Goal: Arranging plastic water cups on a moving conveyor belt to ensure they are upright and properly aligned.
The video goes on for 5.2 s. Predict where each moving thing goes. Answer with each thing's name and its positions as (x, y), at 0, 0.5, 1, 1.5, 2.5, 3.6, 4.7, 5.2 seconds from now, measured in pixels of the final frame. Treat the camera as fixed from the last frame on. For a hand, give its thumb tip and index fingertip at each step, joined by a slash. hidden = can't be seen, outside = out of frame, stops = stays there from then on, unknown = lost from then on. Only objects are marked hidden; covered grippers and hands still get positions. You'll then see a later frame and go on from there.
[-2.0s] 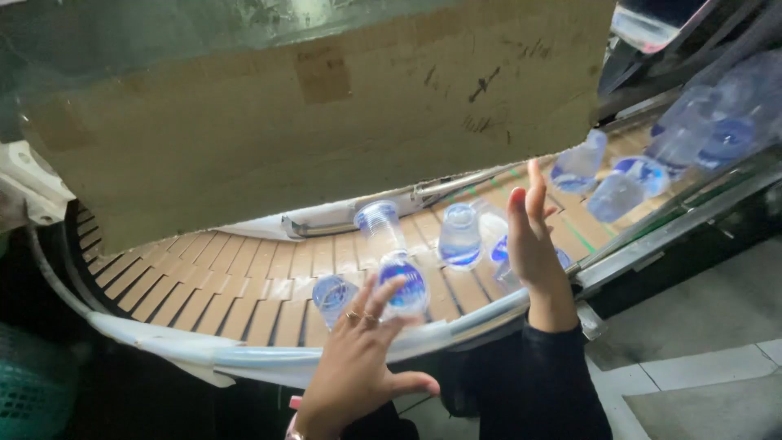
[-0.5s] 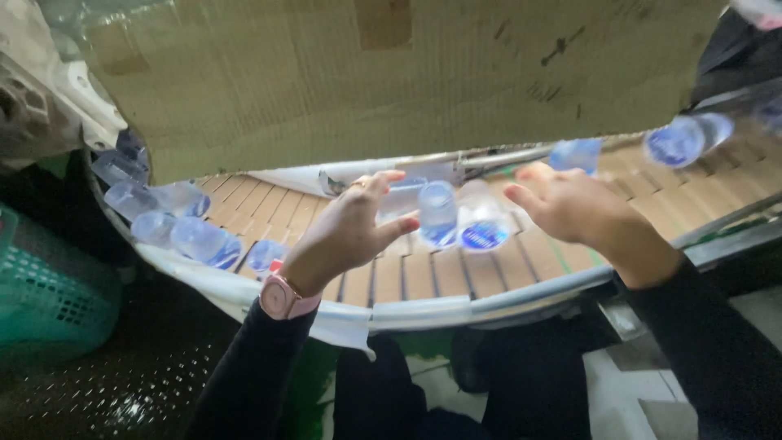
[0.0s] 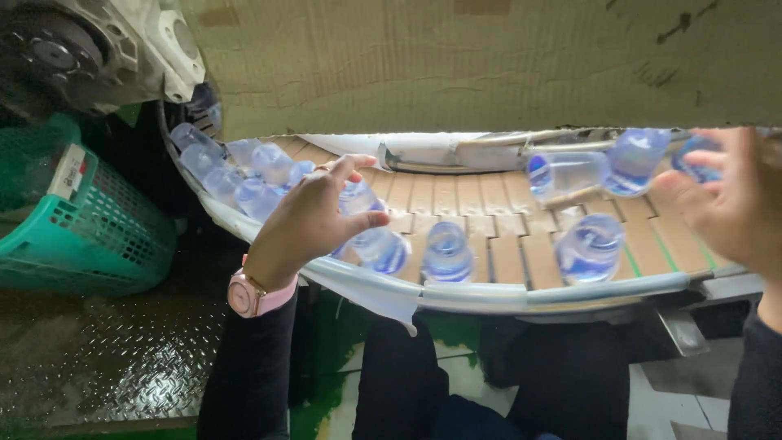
clear plastic water cup: (568, 175) (540, 192) hidden hidden hidden hidden hidden hidden
clear plastic water cup: hidden hidden (561, 223) (575, 247) hidden hidden hidden hidden
clear plastic water cup: hidden hidden hidden hidden hidden hidden (522, 221) (481, 206)
left hand: (388, 219)/(370, 162) (516, 216)/(526, 232) (450, 161)/(459, 175) (528, 289)/(518, 245) (401, 235)/(447, 180) (497, 337)/(487, 280) (494, 276)/(478, 248) (506, 228)/(486, 174)
right hand: (661, 178)/(700, 133) (632, 159)/(632, 110) (575, 268)/(562, 205) (561, 234)/(572, 207) (563, 214)/(592, 163) (626, 204)/(604, 187) (726, 179)/(731, 149) (598, 278)/(603, 196)

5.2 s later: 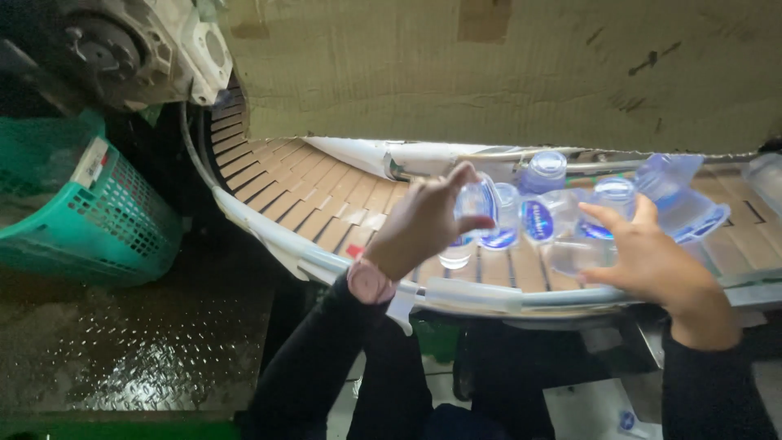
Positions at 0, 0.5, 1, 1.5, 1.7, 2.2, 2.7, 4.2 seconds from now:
clear plastic water cup: hidden hidden hidden (480, 206) (489, 190) hidden hidden hidden
left hand: (492, 234)/(476, 186) (425, 213)/(432, 178) (490, 303)/(506, 258) (399, 251)/(410, 225) (485, 233)/(497, 161) (415, 279)/(409, 226) (514, 243)/(474, 167) (399, 215)/(402, 228)
right hand: (576, 285)/(582, 211) (705, 198)/(691, 177) (707, 233)/(731, 195) (499, 257)/(502, 255) (606, 210)/(605, 190) (478, 287)/(467, 223) (577, 230)/(579, 179) (559, 270)/(560, 227)

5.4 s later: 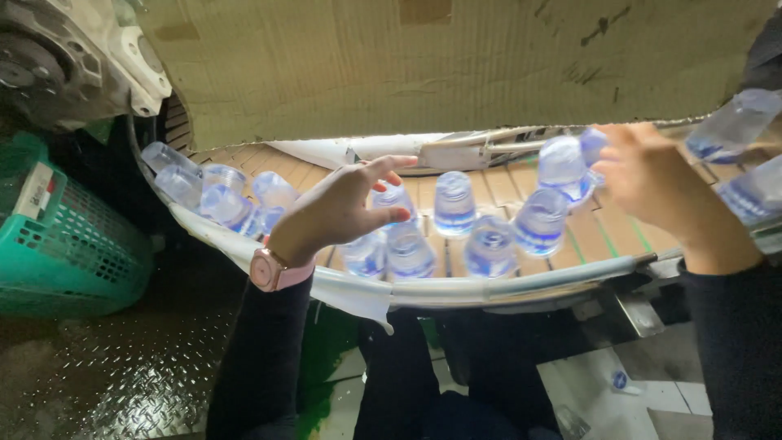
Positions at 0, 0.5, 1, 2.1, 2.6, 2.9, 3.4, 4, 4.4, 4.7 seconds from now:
clear plastic water cup: hidden hidden hidden hidden hidden hidden hidden hidden (598, 201) (515, 169)
left hand: (412, 219)/(416, 166) (436, 261)/(450, 210) (379, 175)/(384, 165) unknown
right hand: (585, 179)/(583, 137) (464, 244)/(455, 208) (513, 262)/(506, 199) (450, 289)/(461, 276) (472, 233)/(464, 243) (472, 271)/(466, 260) (548, 175)/(555, 177) (539, 177)/(561, 140) (567, 199)/(589, 200) (531, 172)/(535, 149)

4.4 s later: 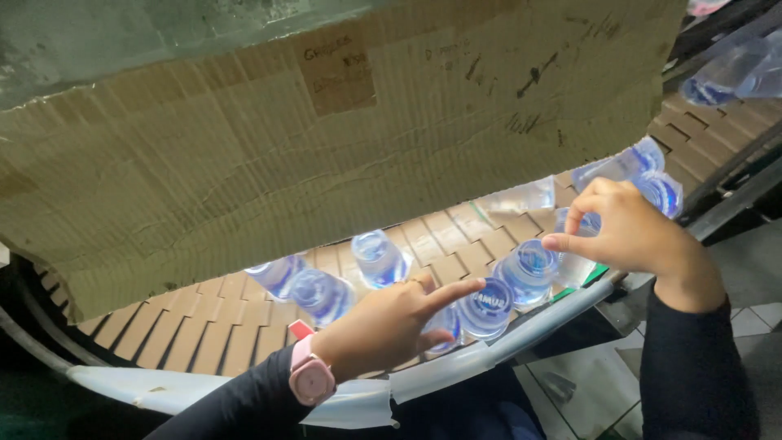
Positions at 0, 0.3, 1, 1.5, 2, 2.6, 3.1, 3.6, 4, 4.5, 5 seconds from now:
clear plastic water cup: (574, 244) (485, 233) hidden hidden hidden hidden hidden hidden hidden hidden hidden
clear plastic water cup: hidden hidden hidden hidden hidden hidden (411, 335) (433, 293) (439, 282) (501, 263) (483, 311)
left hand: (448, 340)/(479, 281) (462, 305)/(470, 273) (380, 297)/(359, 275) (387, 357)/(402, 269) (380, 376)/(397, 313) (370, 368)/(389, 300) (416, 297)/(413, 260) (438, 317)/(434, 270) (430, 340)/(432, 305) (392, 314)/(413, 257) (403, 394)/(410, 322)
right hand: (545, 249)/(562, 241) (506, 238)/(496, 203) (540, 262)/(517, 239) (677, 166)/(736, 107) (586, 245)/(573, 237) (528, 305)/(505, 267) (522, 231)/(521, 175) (535, 247)/(561, 183) (468, 289)/(432, 255) (521, 255)/(519, 230) (482, 322)/(460, 291)

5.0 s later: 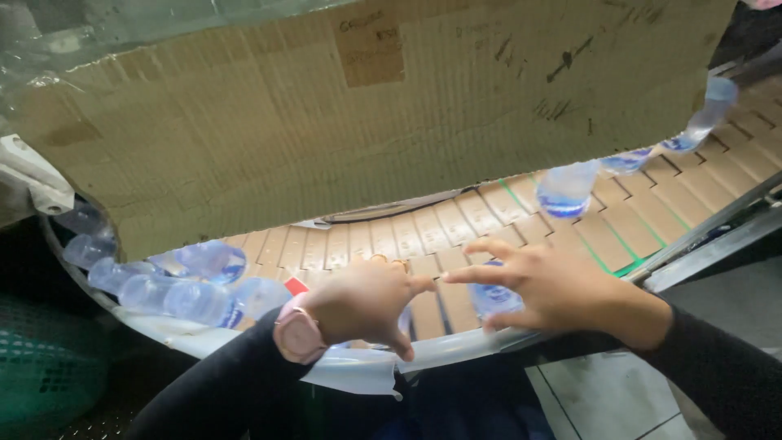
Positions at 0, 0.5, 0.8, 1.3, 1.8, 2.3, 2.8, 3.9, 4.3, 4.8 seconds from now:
clear plastic water cup: hidden hidden (416, 206) (416, 206) (416, 206) (477, 198) hidden hidden hidden hidden
left hand: (408, 361)/(422, 297) (482, 259)/(490, 182) (393, 336)/(403, 264) (416, 289)/(414, 265) (356, 277)/(371, 224) (432, 246)/(459, 210) (374, 285)/(379, 217) (362, 314)/(375, 250) (395, 331)/(407, 283) (422, 331)/(444, 265)
right hand: (493, 304)/(474, 272) (572, 227)/(566, 177) (495, 332)/(448, 271) (509, 246)/(489, 191) (518, 253)/(490, 233) (505, 230)/(508, 192) (530, 213)/(571, 179) (488, 313)/(454, 269) (509, 202)/(468, 192) (538, 272)/(490, 231)

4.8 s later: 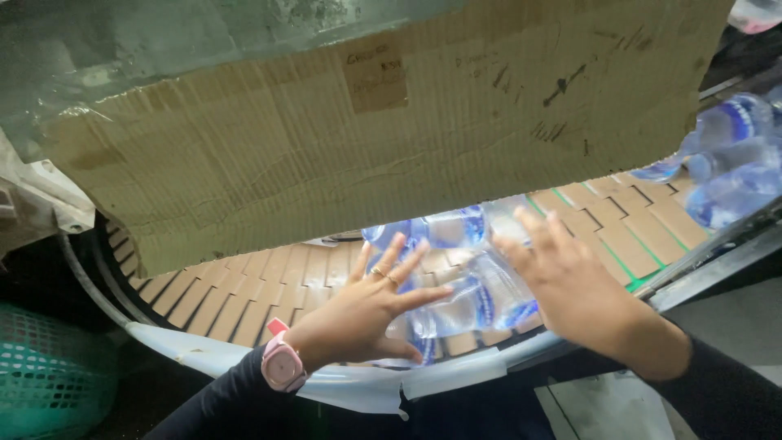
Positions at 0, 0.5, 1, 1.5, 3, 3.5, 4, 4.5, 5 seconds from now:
clear plastic water cup: hidden (435, 328) (456, 266) hidden hidden hidden hidden hidden hidden
clear plastic water cup: hidden hidden hidden hidden hidden (453, 281) (411, 265) (474, 255) hidden
clear plastic water cup: hidden hidden hidden hidden hidden (436, 335) (436, 335) (436, 335) (620, 266)
left hand: (427, 354)/(448, 289) (356, 288)/(371, 263) (490, 345)/(477, 301) (281, 339)/(311, 294) (382, 360)/(419, 306) (437, 286)/(436, 245) (402, 289)/(389, 241) (402, 283)/(391, 257) (412, 306)/(411, 236)
right hand: (541, 296)/(493, 255) (510, 280)/(514, 266) (475, 285)/(458, 244) (478, 295)/(491, 249) (475, 320)/(453, 311) (515, 309)/(502, 251) (446, 318)/(424, 259) (488, 272)/(471, 237) (591, 203)/(615, 194)

